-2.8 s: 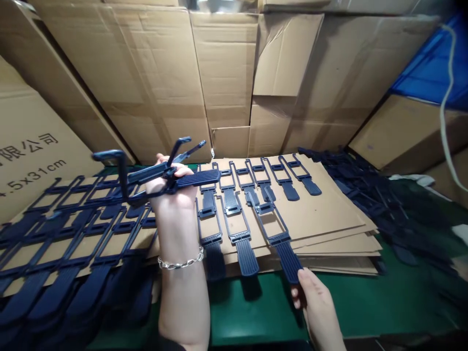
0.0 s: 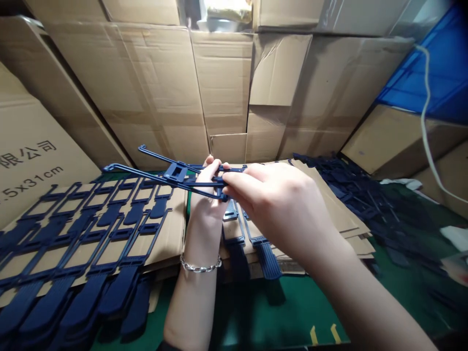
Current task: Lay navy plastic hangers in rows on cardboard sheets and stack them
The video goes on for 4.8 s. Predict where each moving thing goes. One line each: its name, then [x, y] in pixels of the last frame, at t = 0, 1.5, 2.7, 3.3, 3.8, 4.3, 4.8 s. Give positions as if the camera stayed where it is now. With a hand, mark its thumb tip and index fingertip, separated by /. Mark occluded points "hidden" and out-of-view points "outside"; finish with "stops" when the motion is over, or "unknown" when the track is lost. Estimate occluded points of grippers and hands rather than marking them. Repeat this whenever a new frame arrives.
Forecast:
navy plastic hanger: [219, 181] [249, 153] [300, 214] [291, 236] [285, 235] [283, 236] [289, 237]
navy plastic hanger: hidden hidden hidden hidden [166, 165] [175, 164] [220, 172]
bunch of navy plastic hangers: [192, 180] [192, 185] [169, 184] [177, 178] [184, 174] [196, 174] [240, 180]
left hand: [226, 177]/[216, 161] [196, 148]/[232, 157] [163, 166]/[160, 159] unknown
right hand: [230, 185]/[230, 184] [310, 144]/[292, 141] [303, 217]/[300, 213] [298, 239]/[295, 224] [284, 247]/[286, 229] [284, 244]/[286, 229] [298, 213]/[300, 200]

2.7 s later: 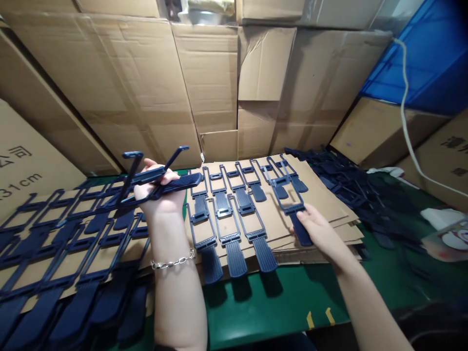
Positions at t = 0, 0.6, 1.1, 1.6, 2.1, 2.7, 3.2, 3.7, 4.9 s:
navy plastic hanger: [292, 207] [285, 229] [278, 229] [277, 229] [281, 230] stops
navy plastic hanger: hidden hidden [151, 166] [160, 164] [208, 170] [270, 169] [294, 180] [302, 192] [304, 226]
bunch of navy plastic hangers: [157, 185] [165, 179] [171, 174] [182, 174] [229, 177] [262, 188] [236, 191] [240, 192] hidden
right hand: [294, 210]/[292, 207] [291, 232]/[288, 217] [278, 240]/[280, 222] [278, 237]/[280, 223] [289, 206]/[291, 193] [308, 190]/[302, 185] [343, 204]/[335, 199] [284, 217]/[284, 181] [308, 233]/[308, 220]

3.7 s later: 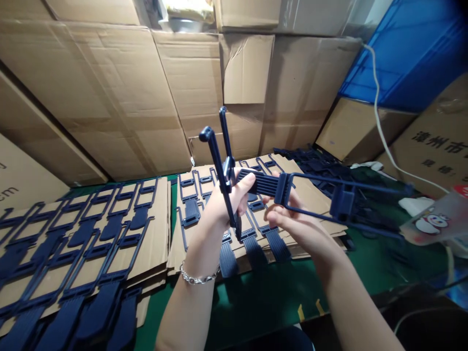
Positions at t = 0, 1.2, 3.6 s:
navy plastic hanger: [287, 191] [294, 224] [291, 220]
bunch of navy plastic hangers: [231, 195] hidden [309, 216]
right hand: [267, 216]/[267, 182] [296, 230]/[296, 218] [327, 202]/[324, 201]

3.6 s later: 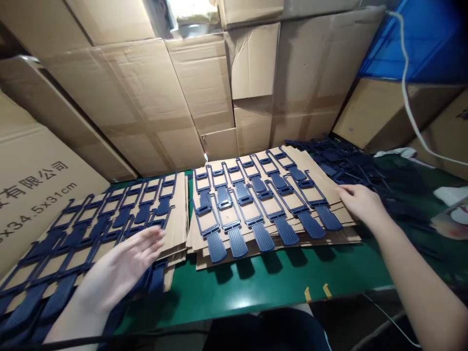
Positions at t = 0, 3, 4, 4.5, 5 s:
navy plastic hanger: [256, 220] [207, 221] [68, 269] [79, 261] [79, 261]
navy plastic hanger: [278, 214] [227, 218] [97, 260] [102, 252] [102, 252]
navy plastic hanger: [301, 210] [252, 211] [130, 248] [126, 240] [126, 240]
bunch of navy plastic hangers: [320, 205] [270, 206] [153, 238] stops
cardboard sheet with rows of hangers: [263, 198] [224, 198] [93, 237] [116, 222] [116, 222]
left hand: [140, 237]/[154, 227] [149, 212]/[157, 201] unknown
right hand: [339, 190]/[337, 189] [292, 192]/[291, 187] [180, 220]/[183, 211] [200, 222]/[200, 208] [360, 221]/[354, 223]

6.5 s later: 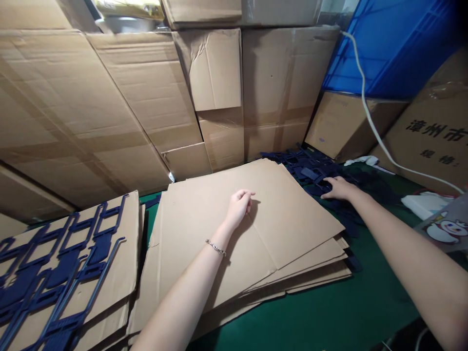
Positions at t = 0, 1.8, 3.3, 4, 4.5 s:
tangled handful of navy hangers: hidden [269, 201] [275, 203] stops
navy plastic hanger: hidden [242, 183] [237, 185] [199, 192] [186, 204]
left hand: [251, 193]/[254, 195] [244, 197]/[245, 189] [243, 202]/[241, 199] [184, 187]/[188, 190] [182, 199]/[185, 193]

